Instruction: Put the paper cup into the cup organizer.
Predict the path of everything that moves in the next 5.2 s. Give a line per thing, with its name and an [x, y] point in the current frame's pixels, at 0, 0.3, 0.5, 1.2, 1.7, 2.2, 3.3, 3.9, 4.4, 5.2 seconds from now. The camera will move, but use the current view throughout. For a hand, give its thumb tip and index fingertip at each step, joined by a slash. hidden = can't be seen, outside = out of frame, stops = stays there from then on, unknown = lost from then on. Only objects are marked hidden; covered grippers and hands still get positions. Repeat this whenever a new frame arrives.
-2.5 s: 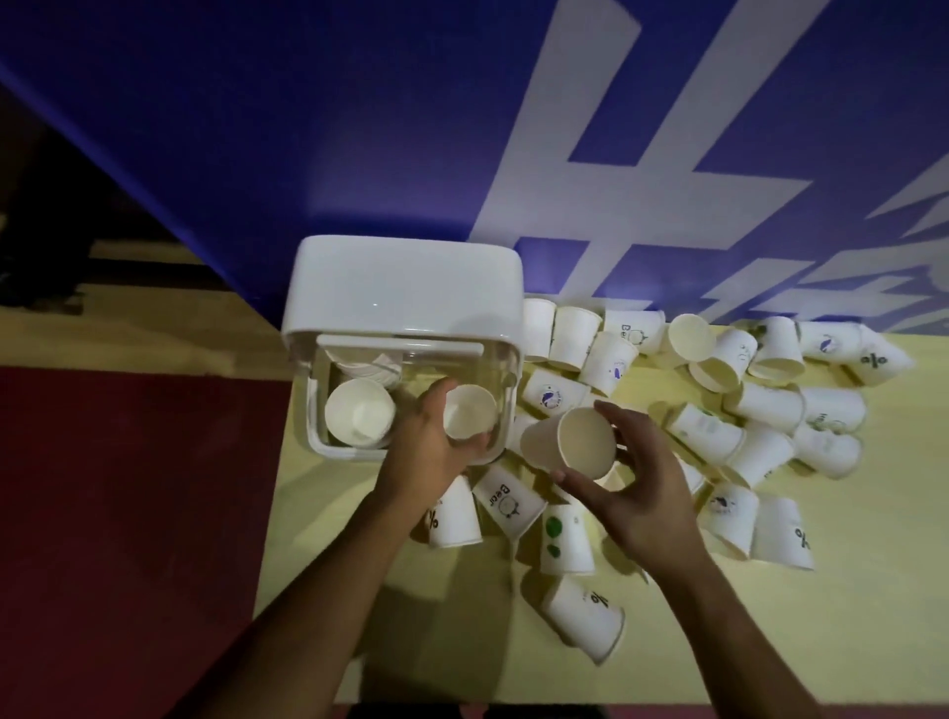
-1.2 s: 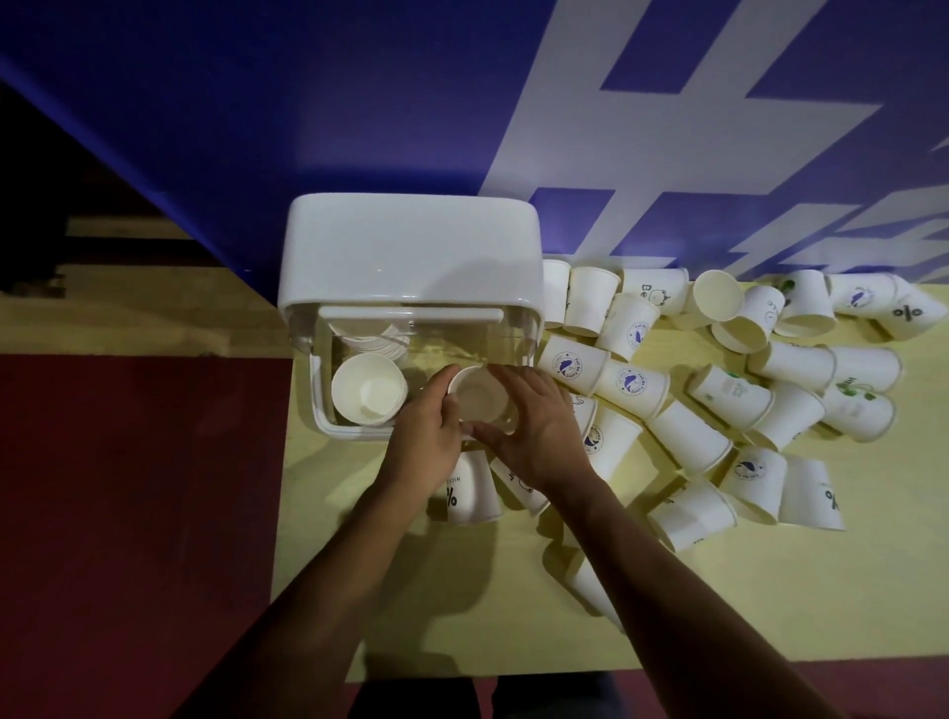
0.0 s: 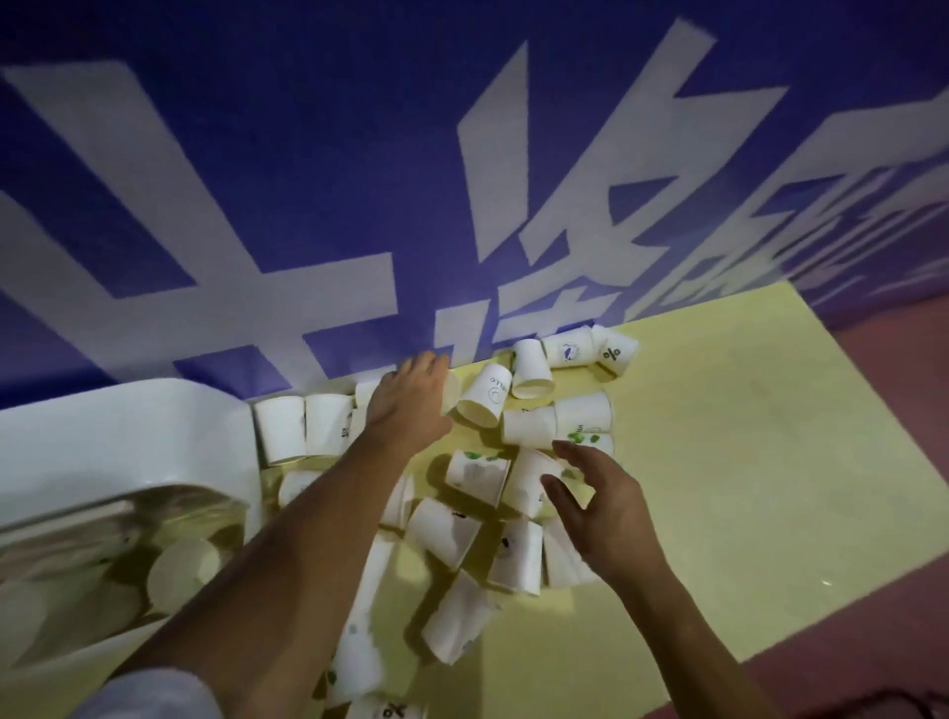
white paper cup: [445, 391] [459, 388] [467, 378] [443, 402] [222, 537] [154, 582] hidden hidden hidden hidden
white paper cup with dark print: [583, 414] [583, 414] [583, 414] [606, 383] [400, 468] [242, 566] [207, 558] [215, 557] [190, 569] [190, 569]
paper cup with smiley print: [485, 394] [485, 394] [485, 394] [485, 394] [485, 394] [485, 394] [485, 394] [485, 394] [485, 394] [504, 382]
left hand: [450, 417]/[445, 361] [456, 400]/[462, 367] [481, 395]/[472, 348] [475, 417]/[436, 361] [259, 552]/[210, 486] [175, 611]/[130, 543] [128, 592]/[137, 542] [158, 602]/[153, 542] [424, 466]/[416, 416] [511, 411]/[492, 367]
right hand: [545, 481]/[554, 446] [606, 445]/[613, 415] [624, 427]/[620, 383] [617, 418]/[634, 357] [388, 507]/[416, 420] [209, 623]/[255, 519] [149, 615]/[191, 532] [172, 607]/[210, 527] [486, 475]/[487, 444] [610, 477]/[620, 413]

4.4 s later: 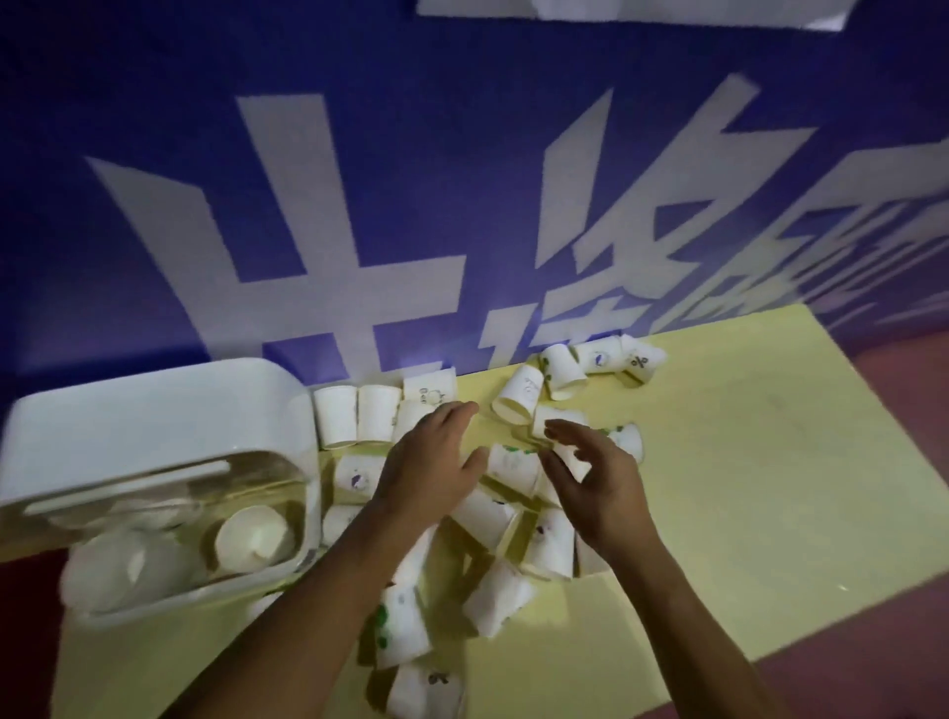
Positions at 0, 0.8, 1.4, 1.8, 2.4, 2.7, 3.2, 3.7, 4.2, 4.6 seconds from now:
paper cup with smiley print: [519, 394] [543, 381] [489, 401] [314, 509] [254, 526] [275, 524] hidden hidden hidden hidden
paper cup with green leaf print: [624, 442] [624, 442] [627, 394] [451, 456] [317, 530] [322, 524] [268, 521] stops
paper cup with blue round logo: [412, 420] [412, 420] [412, 420] [412, 420] [412, 420] [412, 420] [412, 420] [412, 420] [412, 420] [443, 420]
left hand: [485, 444]/[476, 401] [552, 406]/[535, 365] [522, 407]/[485, 366] [356, 542]/[303, 471] [269, 554]/[228, 496] [291, 549]/[258, 498] [244, 583]/[218, 507] [243, 583]/[226, 509] [425, 448]/[407, 409] [458, 431]/[433, 397]
right hand: [543, 454]/[544, 426] [641, 473]/[651, 415] [636, 424]/[661, 369] [444, 494]/[465, 414] [287, 569]/[323, 486] [293, 568]/[327, 483] [231, 565]/[259, 486] [225, 574]/[270, 491] [505, 469]/[509, 441] [620, 437]/[623, 414]

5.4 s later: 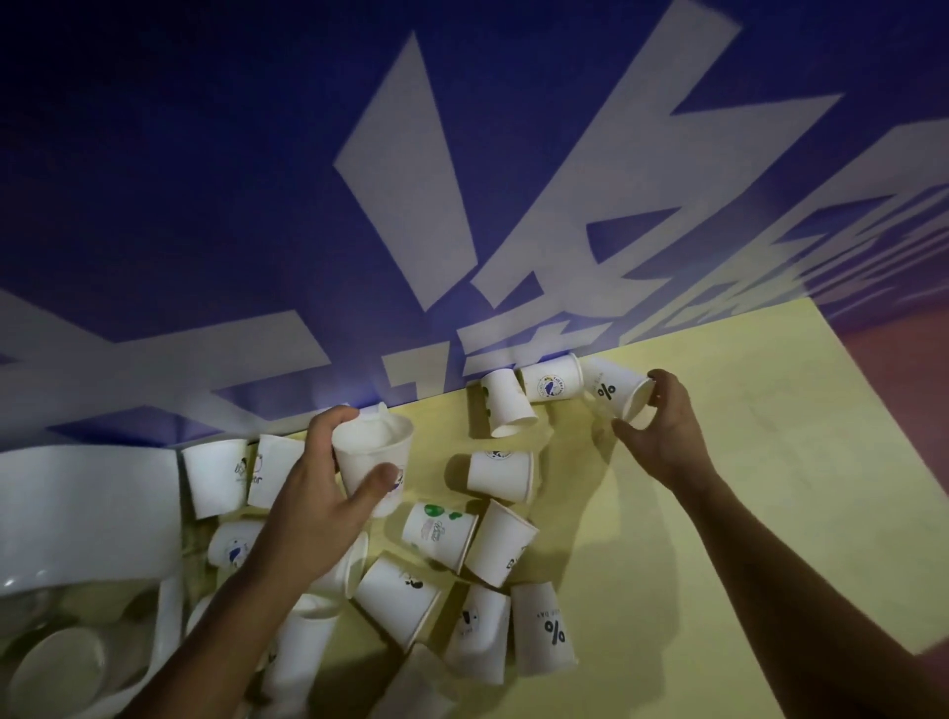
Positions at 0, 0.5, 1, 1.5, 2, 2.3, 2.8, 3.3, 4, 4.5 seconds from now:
paper cup with blue round logo: [374, 460] [246, 577] outside [61, 678] hidden hidden hidden hidden hidden hidden
paper cup with percent sign: [617, 388] [460, 519] [111, 700] [90, 711] outside [43, 691] [81, 665] [55, 673] stops
paper cup with deer print: [371, 411] [371, 411] [371, 411] [371, 411] [371, 411] [371, 411] [371, 411] [371, 411] [405, 428] [318, 511]
paper cup with blue round logo: [552, 379] [552, 379] [552, 379] [552, 379] [552, 379] [552, 379] [552, 379] [552, 379] [552, 379] [585, 415]
left hand: [394, 467]/[359, 416] [261, 627]/[204, 550] outside outside/[24, 641] outside outside outside [332, 549]/[326, 484] [427, 459]/[397, 401] [351, 547]/[299, 469]
right hand: [617, 430]/[650, 383] [436, 573]/[477, 483] outside/[87, 670] outside/[77, 672] outside outside/[5, 671] outside/[54, 646] [437, 575]/[444, 538] [558, 456]/[592, 411] [571, 443]/[622, 407]

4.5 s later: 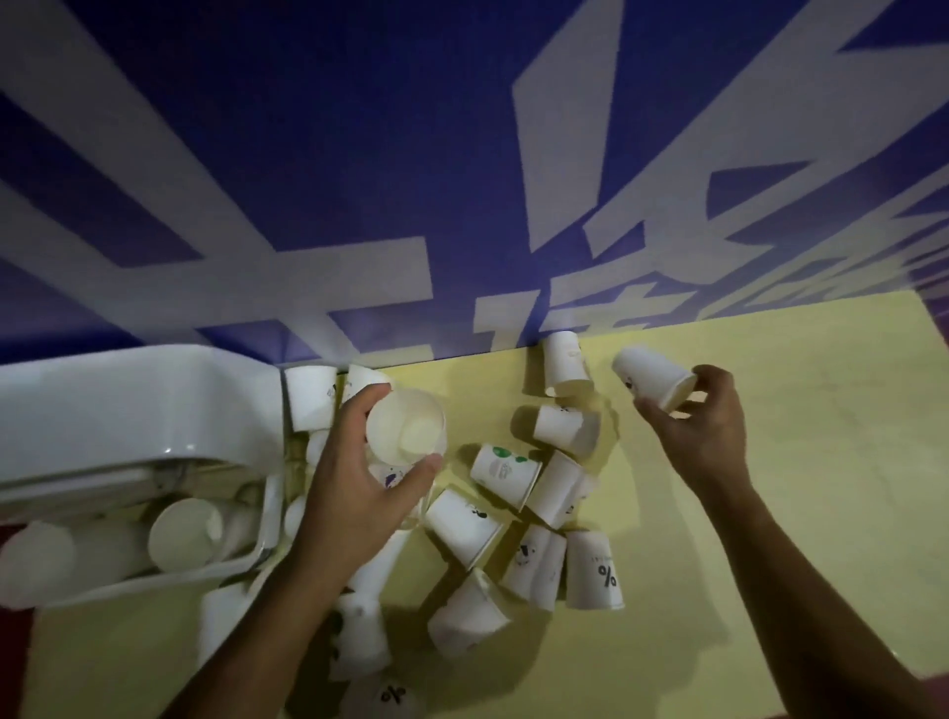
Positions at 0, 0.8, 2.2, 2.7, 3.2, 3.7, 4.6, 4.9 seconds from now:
paper cup with deer print: [405, 430] [94, 586] hidden hidden hidden hidden hidden hidden
paper cup with blue round logo: [652, 377] [236, 568] [180, 544] [168, 545] [168, 545] [168, 545] [168, 545] hidden
paper cup with green dots: [565, 363] [565, 363] [565, 363] [565, 363] [565, 363] [567, 371] [323, 472] [127, 577]
white paper cup with small dark print: [566, 428] [566, 428] [566, 428] [566, 428] [566, 428] [566, 428] [535, 434] [294, 543]
left hand: [437, 461]/[392, 391] [122, 624]/[74, 548] [124, 593]/[123, 521] [320, 558]/[328, 490] [526, 386]/[567, 351] [555, 381]/[596, 364] [354, 526]/[308, 441] [153, 633]/[95, 542]
right hand: [636, 402]/[691, 372] [193, 625]/[270, 512] [111, 598]/[166, 508] [389, 552]/[403, 516] [635, 489]/[644, 454] [610, 467]/[629, 418] [529, 465]/[560, 387] [263, 588]/[317, 478]

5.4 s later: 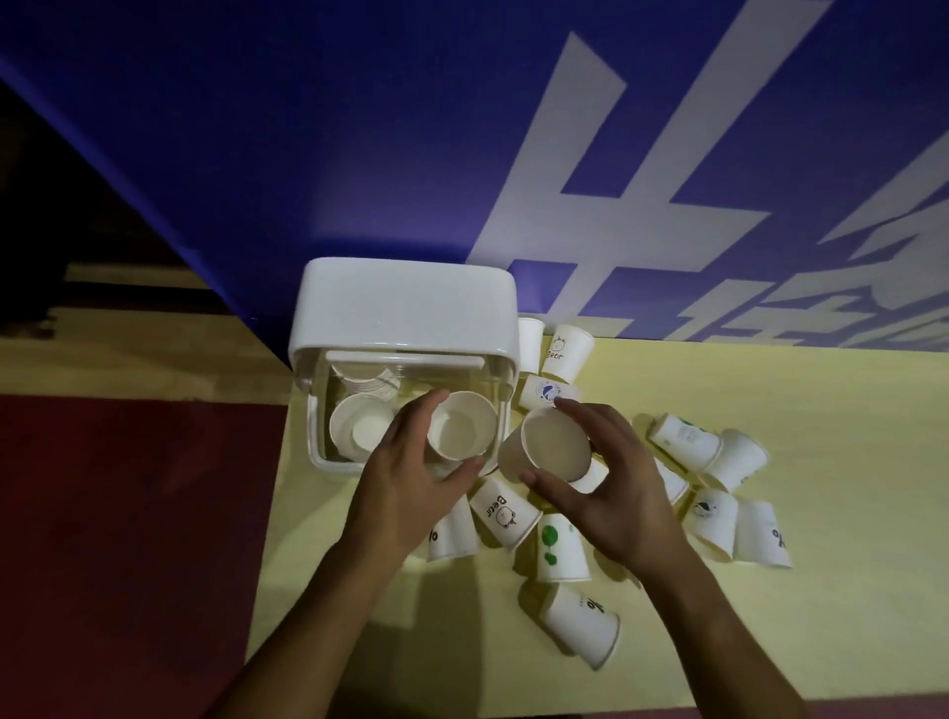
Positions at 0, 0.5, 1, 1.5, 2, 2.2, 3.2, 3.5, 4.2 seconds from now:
white paper cup with small dark print: [546, 448] [562, 447] [495, 416] [465, 425] [464, 429] [466, 430] [451, 382] [459, 381] [459, 381]
left hand: [482, 462]/[445, 392] [486, 459]/[456, 393] [461, 463]/[429, 390] [440, 427]/[447, 391] [446, 435]/[439, 402] [461, 441]/[452, 428] [449, 393]/[446, 386] [557, 470]/[547, 433] [696, 470]/[707, 437]
right hand: [525, 470]/[553, 404] [541, 468]/[572, 404] [474, 439]/[511, 375] [436, 450]/[467, 396] [448, 462]/[497, 395] [459, 463]/[485, 415] [462, 427]/[480, 391] [609, 474]/[626, 441] [812, 557]/[828, 539]

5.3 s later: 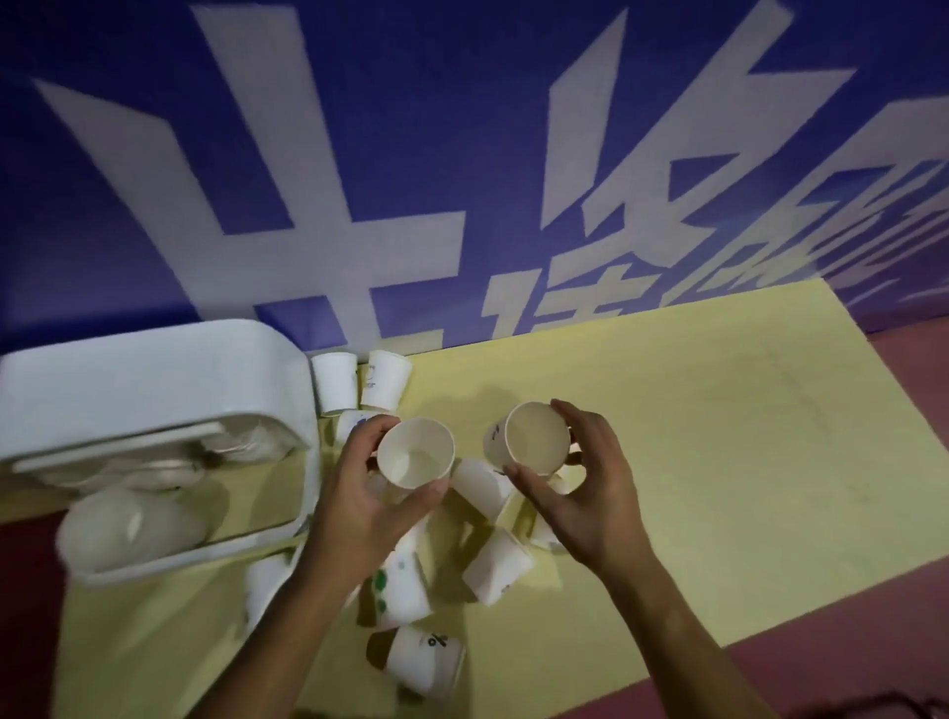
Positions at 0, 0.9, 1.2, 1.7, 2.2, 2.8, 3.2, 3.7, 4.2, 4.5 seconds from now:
paper cup with green leaves and text: [415, 454] [259, 506] hidden hidden hidden hidden hidden hidden hidden hidden
paper cup with percent sign: [529, 439] [280, 493] [227, 499] [242, 508] [228, 511] [240, 510] stops
paper cup with dark lettering: [546, 447] [546, 447] [546, 447] [546, 447] [546, 447] [546, 447] [562, 442] [551, 430] [466, 445] [347, 483]
paper cup with blue round logo: [549, 531] [549, 531] [549, 531] [549, 531] [549, 531] [549, 531] [549, 531] [604, 501] [571, 432] [432, 467]
left hand: [446, 483]/[406, 423] [275, 533]/[237, 478] [237, 541]/[206, 481] [221, 534]/[231, 486] [213, 538]/[205, 484] [517, 459]/[508, 408] [582, 449]/[563, 394] [585, 449]/[550, 401] [497, 445]/[460, 401] [375, 503]/[323, 441]
right hand: [510, 470]/[551, 407] [246, 534]/[286, 455] [199, 539]/[237, 456] [221, 543]/[256, 474] [223, 534]/[262, 468] [577, 490]/[591, 462] [610, 495]/[633, 466] [574, 530]/[604, 513] [544, 464]/[575, 411] [433, 476]/[467, 428]

